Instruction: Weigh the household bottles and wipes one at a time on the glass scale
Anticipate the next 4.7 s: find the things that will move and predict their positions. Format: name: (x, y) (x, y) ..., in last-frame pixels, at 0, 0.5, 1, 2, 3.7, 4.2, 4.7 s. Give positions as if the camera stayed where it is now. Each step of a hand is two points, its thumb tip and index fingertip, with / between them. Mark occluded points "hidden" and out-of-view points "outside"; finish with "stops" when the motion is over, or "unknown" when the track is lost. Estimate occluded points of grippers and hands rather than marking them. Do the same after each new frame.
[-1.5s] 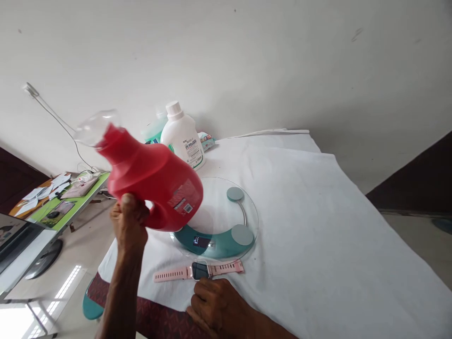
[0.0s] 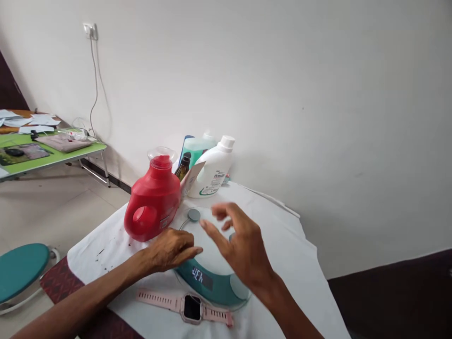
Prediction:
beige squeeze tube: (191, 179) (194, 174) (221, 209) (239, 218) (278, 184) (264, 184) (264, 184)
left hand: (201, 249)/(186, 257) (195, 252)/(178, 260) (192, 251)/(176, 259) (186, 236)/(176, 248) (191, 239)/(180, 251) (189, 242)/(180, 251) (188, 242)/(180, 251)
right hand: (201, 221)/(209, 215) (177, 172)/(195, 170) (208, 192)/(234, 185) (262, 271)/(257, 290) (260, 190)/(272, 192) (223, 176)/(222, 180) unknown

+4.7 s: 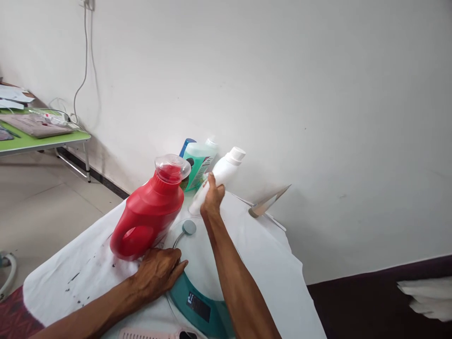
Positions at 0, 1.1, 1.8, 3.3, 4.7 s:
white detergent jug with green label: hidden (254, 239) (249, 234) (273, 211) (261, 191)

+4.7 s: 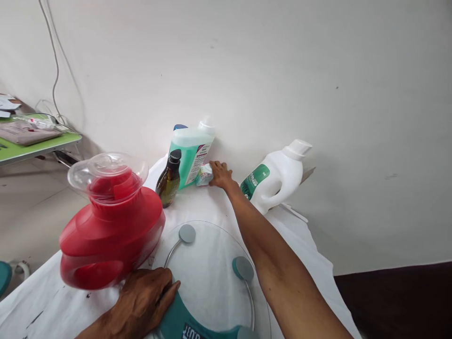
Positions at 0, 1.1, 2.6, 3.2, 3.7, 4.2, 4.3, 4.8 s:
pack of wet wipes: (206, 174) (214, 267) (215, 265) (313, 246) (296, 237) stops
dark olive pump bottle: (169, 180) (169, 180) (169, 180) (169, 180) (169, 180) (175, 175) (176, 175) (220, 228)
right hand: (211, 185)/(208, 163) (217, 295)/(233, 250) (215, 288)/(231, 251) (308, 238)/(336, 242) (270, 215)/(293, 210) unknown

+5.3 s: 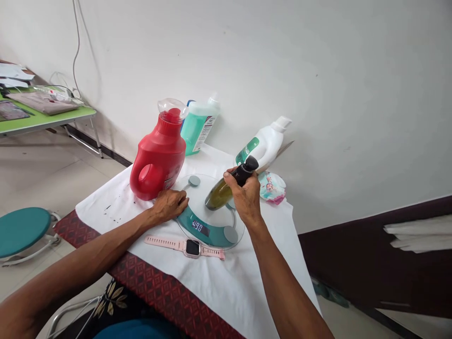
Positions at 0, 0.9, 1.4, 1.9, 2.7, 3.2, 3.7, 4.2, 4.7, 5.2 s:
dark olive pump bottle: (228, 186) (228, 185) (228, 185) (245, 182) (267, 171) (286, 156) stops
translucent jug of green detergent: (198, 124) (198, 124) (198, 124) (198, 124) (198, 124) (198, 124) (208, 128) (239, 140) (251, 175) (252, 180)
right hand: (225, 172)/(232, 170) (261, 225)/(253, 235) (221, 207)/(250, 189) (230, 178)/(251, 174) (256, 166)/(284, 165) unknown

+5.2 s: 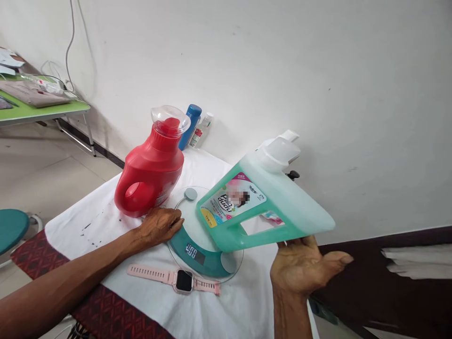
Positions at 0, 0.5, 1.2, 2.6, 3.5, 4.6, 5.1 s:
red detergent jug: (150, 170) (150, 170) (150, 170) (150, 170) (171, 167) (249, 210) (245, 156)
translucent jug of green detergent: (256, 202) (249, 202) (251, 201) (307, 213) stops
right hand: (346, 254)/(288, 238) (273, 247)/(259, 263) (273, 207)/(275, 234) (301, 210)/(333, 215) (171, 142)/(165, 170) (270, 227)/(252, 251) (281, 265)/(261, 283)

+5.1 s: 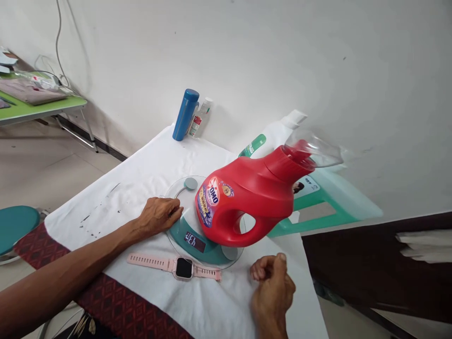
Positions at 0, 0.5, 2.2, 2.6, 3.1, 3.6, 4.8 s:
blue shampoo bottle: (186, 115) (186, 115) (186, 115) (185, 116) (192, 126) (244, 178) (238, 190)
right hand: (283, 251)/(262, 268) (268, 251)/(256, 272) (242, 142)/(264, 143) (176, 107)/(194, 107) (186, 119)/(195, 119) (239, 168)/(250, 169) (261, 234)/(257, 239)

